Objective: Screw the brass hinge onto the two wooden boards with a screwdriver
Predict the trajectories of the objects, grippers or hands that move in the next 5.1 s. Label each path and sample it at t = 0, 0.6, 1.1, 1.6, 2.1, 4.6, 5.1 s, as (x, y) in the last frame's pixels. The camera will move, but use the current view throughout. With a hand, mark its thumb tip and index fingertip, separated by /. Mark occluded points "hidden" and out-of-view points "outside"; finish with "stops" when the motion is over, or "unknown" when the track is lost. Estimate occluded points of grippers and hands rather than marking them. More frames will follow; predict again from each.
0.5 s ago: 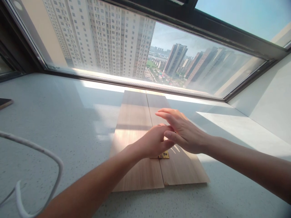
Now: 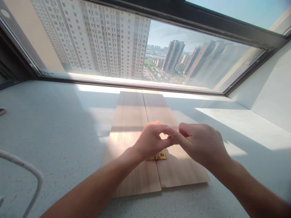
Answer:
screwdriver with dark handle: (170, 137) (174, 136) (172, 133) (171, 134) (171, 133) (189, 155) (188, 148)
left hand: (179, 140)/(178, 139) (176, 145)/(177, 140) (174, 144)/(179, 139) (175, 148)/(172, 140) (177, 147)/(176, 128) unknown
right hand: (169, 129)/(188, 142) (172, 137)/(181, 143) (172, 136)/(180, 144) (168, 135)/(173, 141) (167, 133)/(175, 140) (172, 140)/(174, 144) (173, 131)/(176, 137)

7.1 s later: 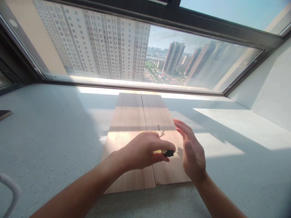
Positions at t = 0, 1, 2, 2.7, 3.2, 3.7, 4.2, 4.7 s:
left hand: (169, 159)/(173, 155) (159, 148)/(156, 148) (152, 154)/(156, 158) (161, 156)/(154, 146) (153, 143)/(148, 150) (158, 143)/(155, 153) (158, 154)/(152, 154) (154, 144)/(152, 153)
right hand: (187, 141)/(175, 124) (174, 144)/(176, 134) (175, 143)/(176, 134) (174, 144)/(177, 134) (174, 145)/(176, 134) unknown

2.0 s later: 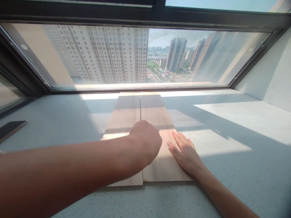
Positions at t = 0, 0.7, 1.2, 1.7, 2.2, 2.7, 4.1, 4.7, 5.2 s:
screwdriver with dark handle: hidden hidden hidden hidden hidden hidden (153, 141) (153, 141) (152, 148)
left hand: (142, 153)/(143, 156) (151, 155)/(143, 145) (142, 142)/(136, 149) (147, 142)/(142, 151) (148, 153)/(141, 153) (142, 143)/(139, 152) (149, 154)/(147, 146) (120, 186)/(119, 146) (119, 153)/(119, 140)

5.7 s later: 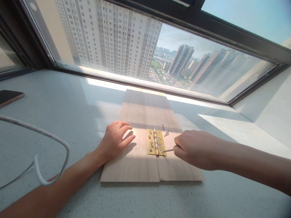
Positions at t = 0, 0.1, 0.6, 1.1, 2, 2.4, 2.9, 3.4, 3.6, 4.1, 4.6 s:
screwdriver with dark handle: (173, 150) (170, 149) (165, 152) (165, 151) (165, 151) (169, 147) (172, 151) (164, 150) (164, 150) (169, 149) (171, 147)
right hand: (179, 146)/(190, 154) (174, 143)/(187, 152) (178, 154)/(182, 162) (174, 150)/(182, 157) (178, 153)/(183, 160) (167, 140)/(176, 152) (171, 150)/(187, 157) (162, 141)/(182, 153) (166, 144)/(182, 155) (167, 149)/(178, 152) (168, 147)/(184, 154)

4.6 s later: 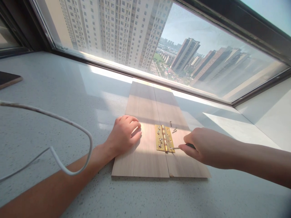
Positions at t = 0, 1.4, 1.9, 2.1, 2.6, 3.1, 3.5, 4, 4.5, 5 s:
screwdriver with dark handle: (186, 146) (187, 147) (186, 150) (185, 150) (177, 148) (185, 144) (186, 149) (180, 147) (176, 149) (183, 146)
right hand: (182, 145)/(200, 153) (182, 146)/(197, 153) (188, 151)/(200, 157) (183, 151)/(197, 154) (182, 146)/(197, 154) (174, 139)/(200, 153) (187, 150)/(198, 154) (178, 140)/(196, 152) (186, 150)/(194, 157) (182, 142)/(201, 152)

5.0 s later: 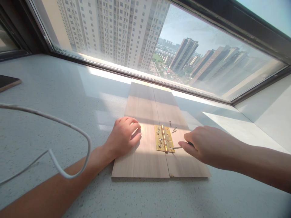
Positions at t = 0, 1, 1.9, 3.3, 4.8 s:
screwdriver with dark handle: (182, 146) (174, 149) (180, 146) (182, 148) (191, 148)
right hand: (181, 142)/(201, 152) (183, 150)/(187, 155) (183, 148)/(182, 149) (187, 148)/(190, 152) (196, 149)/(196, 152)

